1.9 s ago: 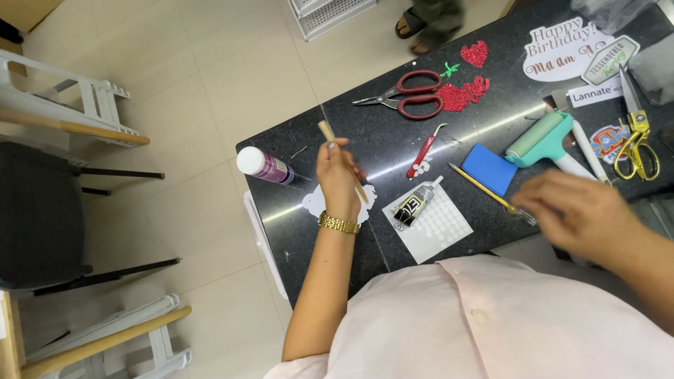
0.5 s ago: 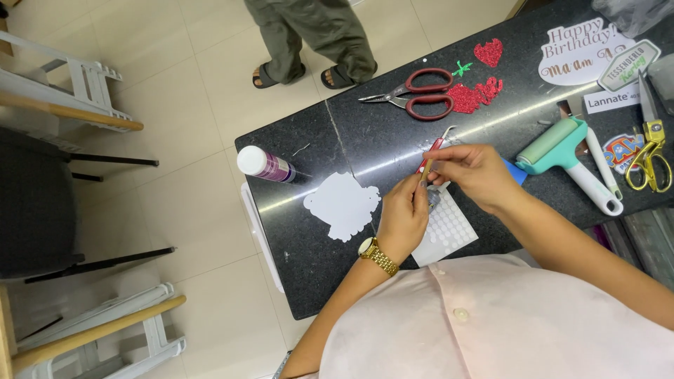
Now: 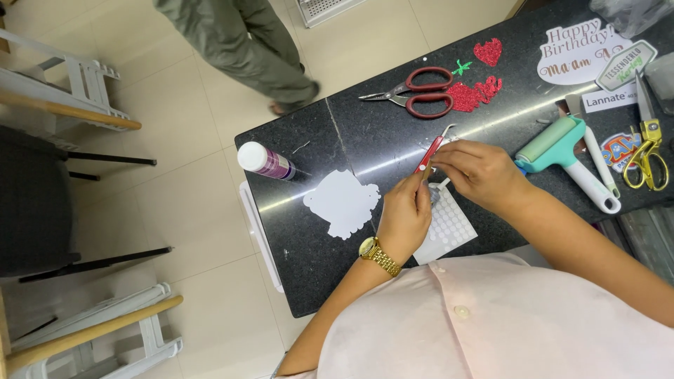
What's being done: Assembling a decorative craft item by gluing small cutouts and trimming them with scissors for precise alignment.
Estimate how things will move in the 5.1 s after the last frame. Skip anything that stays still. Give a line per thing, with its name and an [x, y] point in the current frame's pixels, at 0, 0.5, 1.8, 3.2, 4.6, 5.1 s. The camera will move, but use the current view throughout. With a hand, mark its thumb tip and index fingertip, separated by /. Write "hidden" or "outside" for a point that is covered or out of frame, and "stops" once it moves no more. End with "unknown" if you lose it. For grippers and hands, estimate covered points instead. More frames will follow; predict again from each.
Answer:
clear acrylic stick: [424, 177] [428, 178] [431, 176] [346, 150] [373, 234] [370, 237]
brown backing paper strip: [429, 171] [432, 168] [434, 167] [444, 167] stops
left hand: [421, 184]/[431, 177] [426, 189]/[431, 169] [426, 193]/[433, 171] [347, 145]/[360, 140] [361, 225]/[358, 211] [347, 230]/[343, 223]
right hand: [435, 159]/[431, 160] [436, 162]/[433, 166] [435, 166]/[442, 169] [530, 195]/[539, 191] [390, 254]/[386, 247] [386, 250]/[384, 245]

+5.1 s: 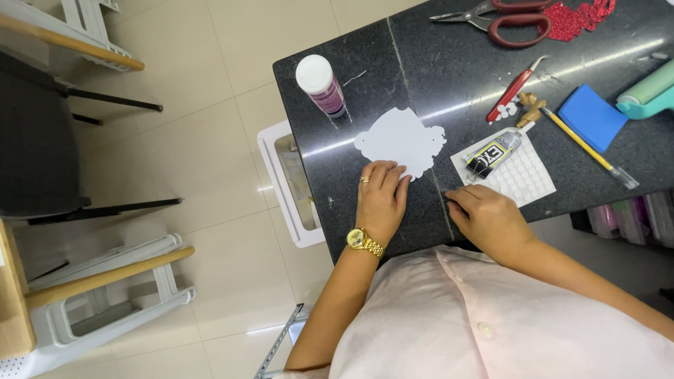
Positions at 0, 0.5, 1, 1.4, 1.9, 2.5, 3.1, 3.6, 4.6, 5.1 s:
cartoon puppy cake topper with number 3: [400, 142] [400, 142] [400, 142] [400, 142] [400, 142] [400, 142] [465, 104] [458, 78] [447, 61] [454, 68]
clear acrylic stick: [434, 186] [433, 186] [434, 186] [432, 185] [431, 182] [428, 175] [484, 160] [466, 151] [458, 140] [456, 157]
left hand: [408, 178]/[404, 169] [408, 178]/[408, 164] [406, 179]/[413, 161] [418, 169]/[412, 163] [419, 166]/[411, 163] [367, 169]/[369, 164] [395, 182]/[397, 173] [450, 118]/[434, 111] [477, 90]/[451, 94] [470, 102]/[445, 96]
right hand: [451, 202]/[448, 196] [450, 202]/[447, 195] [451, 201]/[447, 195] [449, 203]/[446, 195] [440, 198]/[440, 193] [436, 186]/[434, 180] [490, 166]/[484, 152] [467, 157]/[462, 142] [460, 146]/[455, 127] [477, 110]/[483, 66]

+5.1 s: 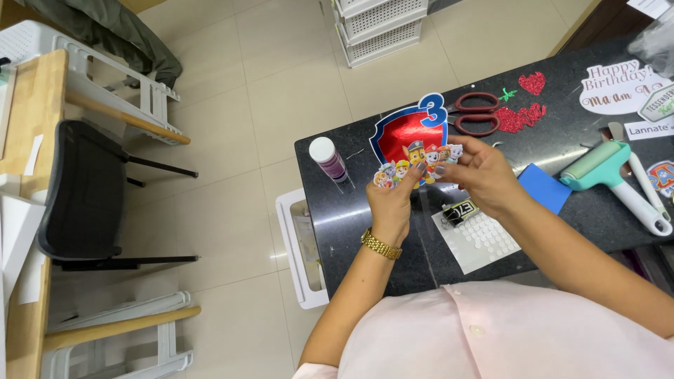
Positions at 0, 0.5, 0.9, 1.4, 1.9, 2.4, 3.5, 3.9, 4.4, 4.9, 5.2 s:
cartoon puppy cake topper with number 3: [414, 141] [424, 159] [434, 179] [356, 218] [306, 242] [301, 223] [302, 198] [298, 213] [306, 179] [319, 150] [322, 152]
clear acrylic stick: [428, 205] [426, 218] [420, 239] [366, 273] hidden hidden [330, 244] [325, 260] [332, 224] [331, 195] [334, 195]
thin white scrap strip: [354, 154] [354, 154] [354, 154] [353, 151] [353, 151] [387, 128] stops
left hand: [428, 163]/[413, 160] [434, 181]/[421, 178] [439, 196]/[427, 197] [369, 234]/[356, 236] [320, 249]/[309, 256] [313, 228]/[301, 233] [310, 207]/[303, 211] [306, 224]/[298, 229] [313, 196]/[302, 193] [321, 169]/[311, 163] [326, 170]/[312, 167]
right hand: [436, 170]/[439, 142] [442, 162]/[462, 104] [420, 171]/[423, 153] [362, 152]/[357, 144] [363, 148]/[363, 147] [401, 117]/[389, 112] [424, 118]/[433, 90] [344, 175]/[351, 148] [365, 179]/[360, 167] [475, 179]/[473, 181] [647, 122]/[640, 118]

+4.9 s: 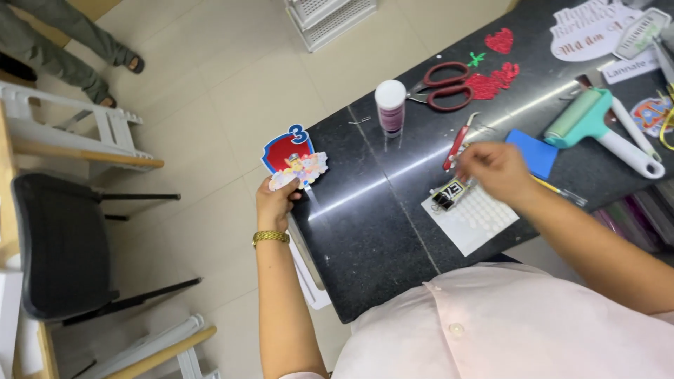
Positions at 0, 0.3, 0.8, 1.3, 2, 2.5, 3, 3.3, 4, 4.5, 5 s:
red glitter 'One' cutout: [492, 82] [492, 82] [492, 82] [500, 87] [445, 189] [385, 200] [405, 178] [406, 178] [405, 181] [402, 183] [393, 178]
red craft tweezers: [459, 142] [459, 142] [459, 142] [459, 142] [459, 142] [448, 160] [484, 143] [492, 131] stops
left hand: [299, 181]/[287, 175] [304, 180]/[289, 181] [318, 176]/[307, 174] [377, 190]/[376, 187] [454, 209]/[422, 183] [374, 204]/[360, 191] [390, 187]/[380, 169] [393, 186]/[383, 168] [391, 184]/[389, 176] [390, 183]/[384, 174] [380, 182]/[374, 177]
right hand: [460, 161]/[458, 164] [630, 68]/[622, 64] [527, 81]/[540, 57] [514, 81]/[519, 64] [463, 180]/[459, 161] [445, 161]/[437, 157] [498, 132]/[485, 132] [426, 184]/[421, 163] [411, 171]/[406, 166] [652, 131]/[641, 125] [593, 150]/[592, 138]

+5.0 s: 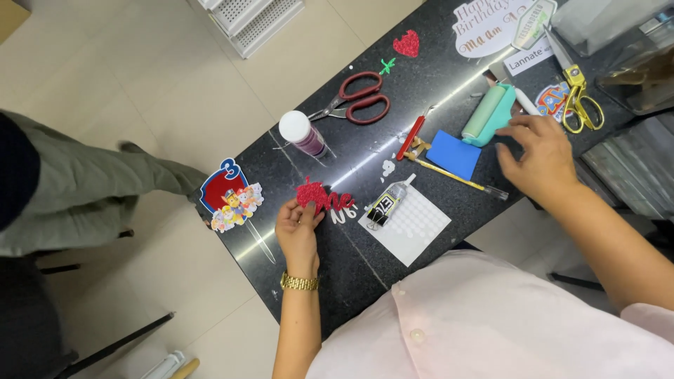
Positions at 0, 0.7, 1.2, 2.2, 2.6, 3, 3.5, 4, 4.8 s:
red glitter 'One' cutout: [323, 197] [321, 213] [327, 218] [332, 212] [338, 219] [338, 225] [342, 217] [344, 212] [353, 217]
scissors with dark red handles: [353, 101] [355, 104] [406, 217] [397, 225] [405, 224] [405, 227] [407, 230] [406, 235] [411, 237]
left hand: [310, 205]/[303, 200] [307, 218]/[292, 206] [315, 222]/[301, 207] [320, 217]/[305, 204] [316, 214]/[307, 206] [318, 218]/[309, 213] [319, 218]/[311, 225] [325, 219]/[319, 209] [333, 222]/[326, 210]
right hand: [502, 144]/[499, 132] [371, 107]/[347, 93] [403, 231]/[382, 213] [388, 241]/[373, 218] [394, 241]/[377, 215] [399, 246]/[381, 226] [405, 244]/[378, 223] [404, 246]/[374, 234] [407, 246]/[379, 242]

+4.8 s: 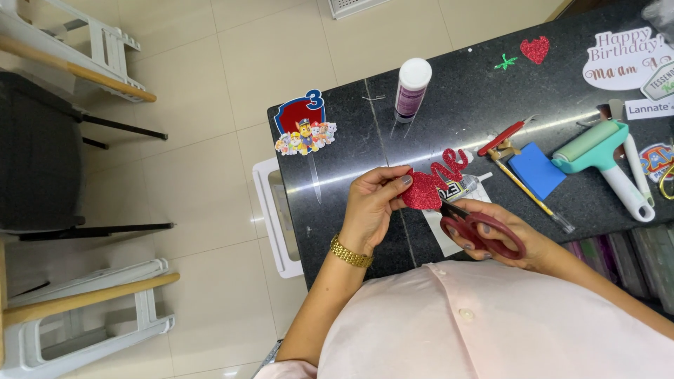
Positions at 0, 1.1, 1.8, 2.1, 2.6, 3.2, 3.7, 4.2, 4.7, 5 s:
red glitter 'One' cutout: [433, 183] [438, 190] [443, 172] [429, 167] [432, 177] [375, 194] stops
scissors with dark red handles: [474, 226] [481, 224] [458, 219] [482, 189] [463, 179] [475, 206] [460, 230] stops
left hand: [412, 179]/[407, 167] [415, 180]/[406, 169] [420, 175]/[409, 170] [409, 172]/[407, 162] [415, 174]/[412, 168] [375, 176]/[377, 172] [383, 182]/[380, 185] stops
right hand: [479, 228]/[442, 218] [491, 227]/[454, 221] [453, 216]/[434, 209] [473, 199]/[465, 182] [437, 188]/[451, 159] [468, 216]/[457, 198] [456, 243]/[442, 223] stops

